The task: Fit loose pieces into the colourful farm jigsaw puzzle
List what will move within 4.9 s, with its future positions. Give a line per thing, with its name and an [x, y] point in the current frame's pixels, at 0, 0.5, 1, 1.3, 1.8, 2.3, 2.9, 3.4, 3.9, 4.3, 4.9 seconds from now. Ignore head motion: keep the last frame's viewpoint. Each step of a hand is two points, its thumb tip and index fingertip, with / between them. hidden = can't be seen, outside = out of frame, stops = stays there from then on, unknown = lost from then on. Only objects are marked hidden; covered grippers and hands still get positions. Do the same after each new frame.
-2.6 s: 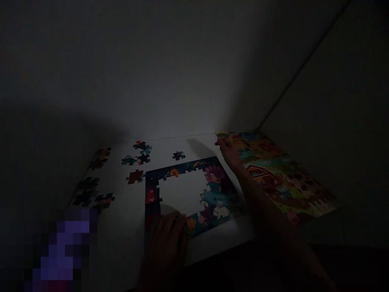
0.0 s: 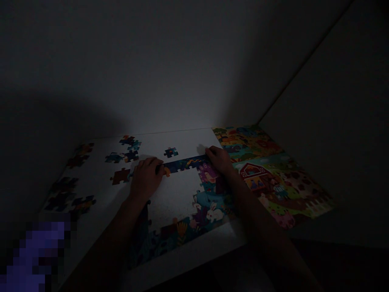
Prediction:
light blue jigsaw piece: [135, 144] [135, 144] [135, 144] [135, 144] [135, 144] [135, 144] [135, 144] [135, 144] [141, 144] [181, 164] [195, 173]
left hand: [161, 166]/[162, 163] [161, 167]/[163, 164] [161, 168]/[163, 164] [162, 169]/[163, 166] [168, 170]/[166, 167] [165, 169]/[165, 168] [114, 162]/[111, 155] [122, 155]/[117, 153] [147, 141]/[141, 140] [174, 166]/[177, 161] [195, 181]/[199, 177]

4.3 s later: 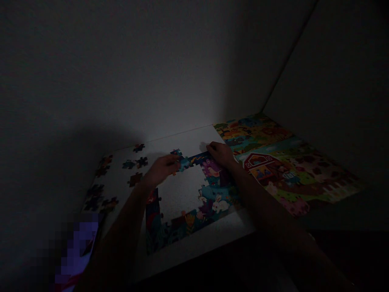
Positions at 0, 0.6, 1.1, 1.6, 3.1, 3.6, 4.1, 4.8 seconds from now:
light blue jigsaw piece: [184, 163] [198, 169] [198, 172] [195, 172] [197, 178] [198, 178] [201, 180] [202, 179]
left hand: [178, 165]/[180, 160] [199, 177]/[203, 173] [197, 177]/[203, 172] [188, 173]/[194, 162] [197, 177]/[195, 178] [198, 179]/[198, 180] [203, 183]/[204, 176] [202, 184]/[201, 173]

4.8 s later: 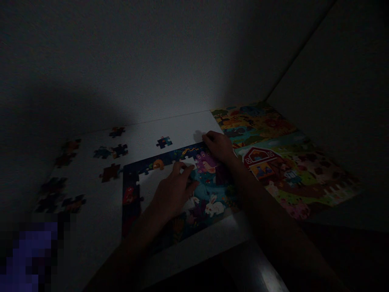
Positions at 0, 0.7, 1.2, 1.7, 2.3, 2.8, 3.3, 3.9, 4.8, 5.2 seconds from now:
blue and pink jigsaw piece: [164, 142] [164, 142] [164, 142] [164, 142] [164, 142] [164, 142] [167, 142] [170, 141] [185, 159] [187, 162]
left hand: [194, 181]/[193, 168] [191, 183]/[194, 173] [192, 182]/[196, 173] [195, 187]/[198, 171] [205, 193]/[199, 173] [182, 164]/[180, 154] unknown
right hand: [203, 136]/[204, 141] [202, 136]/[204, 142] [202, 137]/[204, 142] [202, 138]/[204, 142] [197, 143]/[197, 138] [192, 148]/[194, 138] stops

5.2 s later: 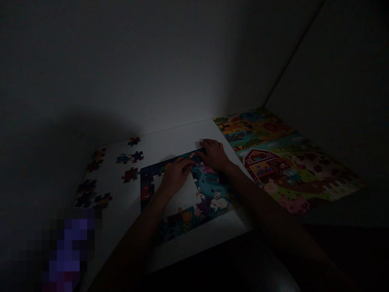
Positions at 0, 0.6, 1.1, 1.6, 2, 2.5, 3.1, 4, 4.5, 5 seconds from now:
teal patterned jigsaw piece: [123, 159] [123, 159] [123, 159] [123, 159] [123, 159] [123, 159] [123, 159] [115, 167] [109, 172] [190, 192]
left hand: [190, 166]/[196, 164] [195, 171]/[199, 165] [193, 177]/[197, 167] [159, 227]/[158, 209] [163, 227]/[151, 206] stops
right hand: [197, 152]/[200, 143] [197, 152]/[199, 143] [198, 152]/[199, 144] [201, 148]/[201, 145] [201, 149]/[201, 147] [202, 150]/[202, 147] [196, 151]/[195, 147] [114, 164]/[120, 158] [109, 176]/[108, 172] [190, 203]/[188, 188]

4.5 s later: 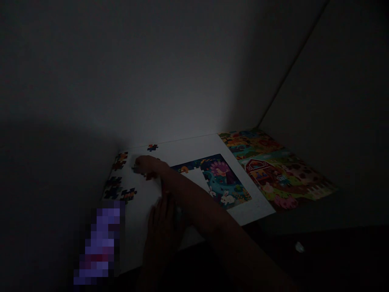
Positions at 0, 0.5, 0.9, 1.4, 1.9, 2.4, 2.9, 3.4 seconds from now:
teal patterned jigsaw piece: [137, 169] [205, 186] [202, 190] [201, 190] [202, 190] [204, 191] [207, 190] [206, 188]
left hand: [180, 217]/[174, 198] [184, 216]/[174, 197] [184, 216]/[174, 197] [184, 216]/[175, 197] [183, 215]/[175, 196] [200, 213]/[202, 204] [206, 201]/[209, 197] [206, 200]/[209, 195]
right hand: [138, 171]/[136, 169] [206, 194]/[203, 184] [202, 195]/[201, 186] [203, 195]/[202, 187] [204, 194]/[201, 188] [205, 182]/[201, 181] [205, 171]/[202, 170] [205, 171]/[202, 170]

